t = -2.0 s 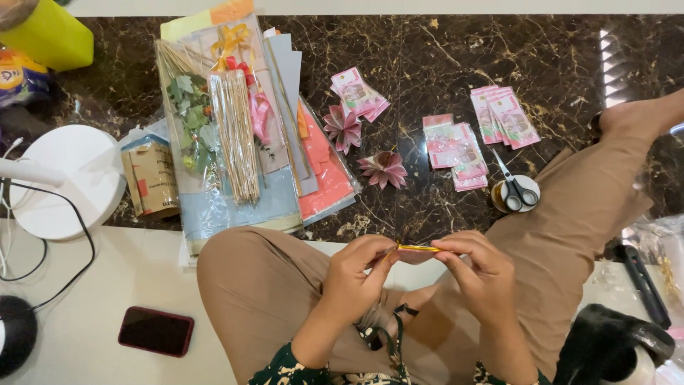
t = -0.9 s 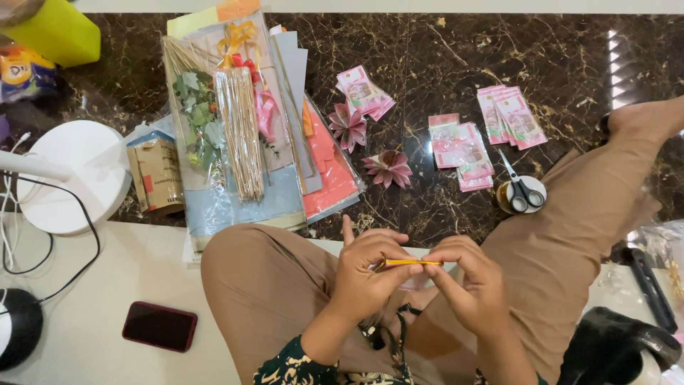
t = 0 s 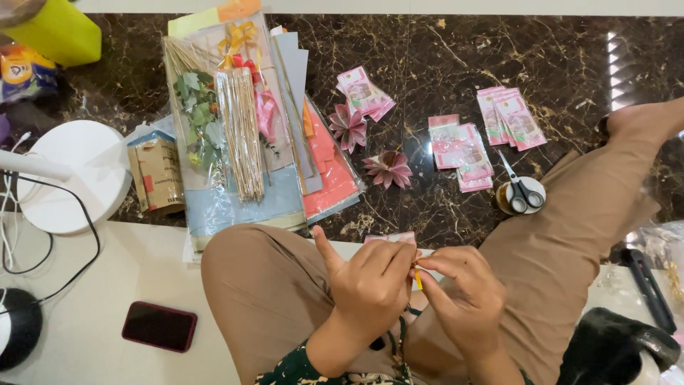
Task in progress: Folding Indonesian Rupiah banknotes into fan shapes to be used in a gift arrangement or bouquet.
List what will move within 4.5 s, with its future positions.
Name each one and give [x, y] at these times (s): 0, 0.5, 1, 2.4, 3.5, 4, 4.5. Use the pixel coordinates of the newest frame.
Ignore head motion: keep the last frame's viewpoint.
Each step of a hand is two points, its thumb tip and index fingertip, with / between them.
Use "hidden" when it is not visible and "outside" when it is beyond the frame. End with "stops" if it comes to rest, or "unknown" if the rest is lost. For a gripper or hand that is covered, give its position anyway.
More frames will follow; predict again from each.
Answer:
pink banknote bundle with gold twist tie: [393, 248] [410, 271] [412, 280] [423, 237] [424, 231] [419, 240] [408, 236]
left hand: [404, 252]/[413, 242] [408, 263]/[413, 265] [411, 280]/[413, 289] [358, 222]/[373, 203] [397, 257]/[390, 213] [397, 263]/[392, 222] [399, 272]/[395, 230]
right hand: [416, 277]/[423, 264] [422, 277]/[421, 265] [416, 278]/[417, 267] [439, 237]/[450, 215] [432, 264]/[455, 221] [423, 294]/[458, 222] [429, 299]/[461, 226]

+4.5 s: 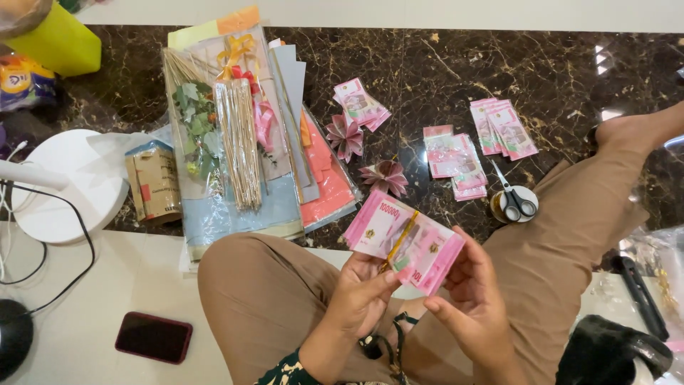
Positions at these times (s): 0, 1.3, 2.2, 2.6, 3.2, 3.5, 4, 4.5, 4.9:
pink banknote bundle with gold twist tie: [404, 242] [398, 256] [392, 245] [398, 247] [396, 246] [395, 245] [398, 249] [398, 254] [394, 254]
left hand: [395, 278]/[391, 236] [392, 269]/[396, 249] [383, 261]/[390, 248] [388, 267]/[391, 252] [390, 265]/[397, 253] [386, 260]/[394, 248] [391, 265]/[402, 251] [394, 271]/[396, 257] [392, 263]/[394, 250]
right hand: [425, 304]/[455, 232] [445, 280]/[450, 259] [449, 282]/[429, 274] [435, 284]/[432, 279] [427, 266]/[422, 255] [424, 274]/[421, 267] [423, 242]/[426, 230] [424, 243]/[426, 227] [422, 247]/[418, 246]

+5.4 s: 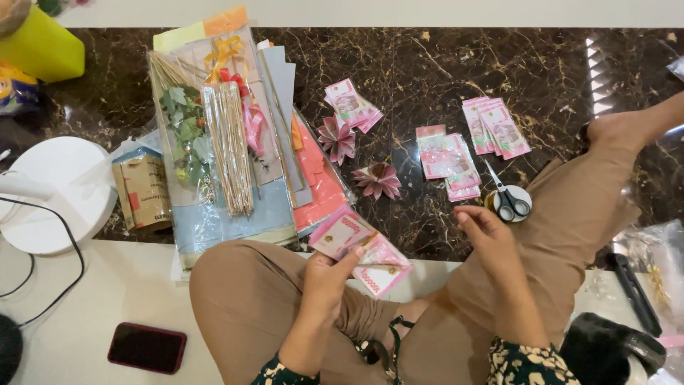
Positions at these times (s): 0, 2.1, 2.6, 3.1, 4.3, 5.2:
pink banknote bundle with gold twist tie: [360, 249] [355, 234] [352, 229] [352, 232] [374, 261] [383, 274]
black tape dispenser: [607, 351] [618, 336] [434, 237] [428, 230] [431, 225] [431, 225]
left hand: [356, 254]/[356, 244] [352, 231]/[349, 227] [352, 234]/[342, 222] [355, 235]/[348, 224] [378, 266]/[370, 253] [389, 277]/[380, 280]
right hand: [462, 218]/[456, 210] [625, 309]/[680, 288] [435, 217]/[480, 205] [427, 216]/[470, 208] [445, 272]/[459, 257] [442, 286]/[458, 274]

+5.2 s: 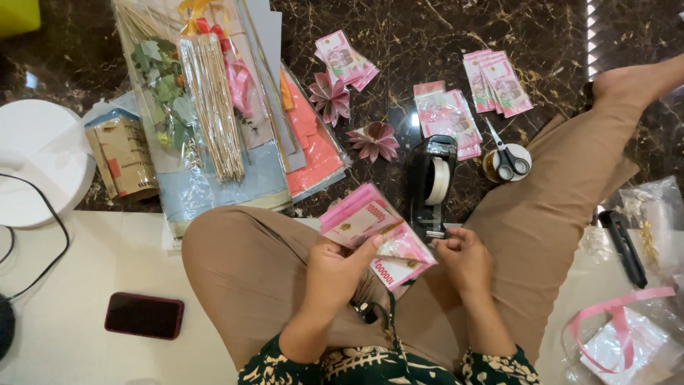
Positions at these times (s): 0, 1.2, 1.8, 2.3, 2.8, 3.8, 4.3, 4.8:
pink banknote bundle with gold twist tie: [378, 236] [392, 254] [390, 254] [391, 255] [390, 255] [387, 254] [385, 243] [378, 241]
left hand: [384, 239]/[375, 242] [389, 269]/[393, 254] [388, 267]/[390, 252] [390, 267]/[391, 252] [391, 270]/[391, 256] [388, 271]/[394, 258] [379, 257]/[384, 245] [374, 255]/[378, 239]
right hand: [434, 247]/[449, 236] [436, 264]/[442, 237] [433, 269]/[445, 245] [427, 266]/[439, 244] [421, 269]/[436, 251] [417, 275]/[412, 255] [425, 304]/[438, 251] [406, 293]/[411, 238]

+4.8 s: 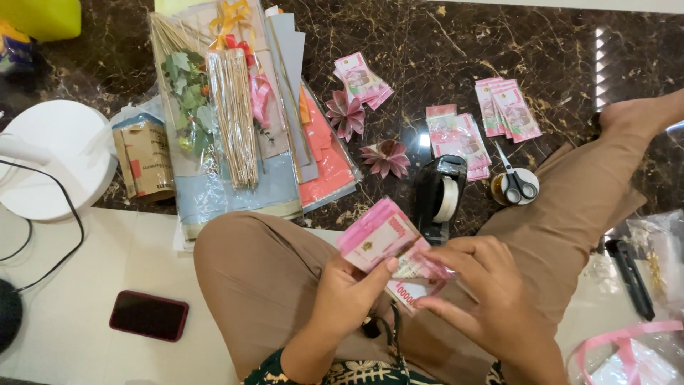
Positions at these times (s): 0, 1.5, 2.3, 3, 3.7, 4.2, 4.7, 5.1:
pink banknote bundle with gold twist tie: [393, 253] [390, 238] [391, 242] [398, 250] [399, 252] [379, 247] stops
left hand: [389, 267]/[393, 252] [382, 250]/[382, 227] [390, 262]/[392, 237] [400, 275]/[396, 245] [398, 268]/[396, 244] [378, 262]/[375, 236] [378, 262]/[374, 238] [380, 263]/[376, 242]
right hand: [419, 306]/[426, 252] [426, 295]/[421, 285] [435, 252]/[441, 234] [438, 252]/[429, 241] [488, 240]/[463, 223] [453, 248]/[453, 240] [451, 255]/[465, 243] [451, 266]/[464, 250]

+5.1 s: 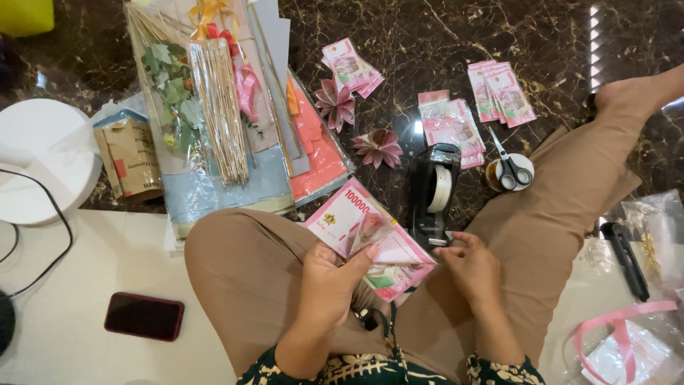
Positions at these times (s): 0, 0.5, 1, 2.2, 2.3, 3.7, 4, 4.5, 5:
pink banknote bundle with gold twist tie: [370, 237] [379, 240] [377, 237] [384, 232] [382, 230] [371, 224] [374, 226] stops
left hand: [370, 254]/[365, 233] [379, 259]/[371, 257] [380, 258]/[378, 249] [393, 275]/[395, 252] [392, 270]/[392, 248] [386, 257]/[380, 235] [388, 258]/[382, 240] stops
right hand: [444, 253]/[456, 236] [444, 252]/[451, 238] [469, 260]/[478, 239] [414, 249]/[447, 192] [415, 250]/[444, 194] [426, 253]/[422, 247] [427, 237]/[421, 233] [424, 236]/[419, 229] [416, 241]/[416, 230]

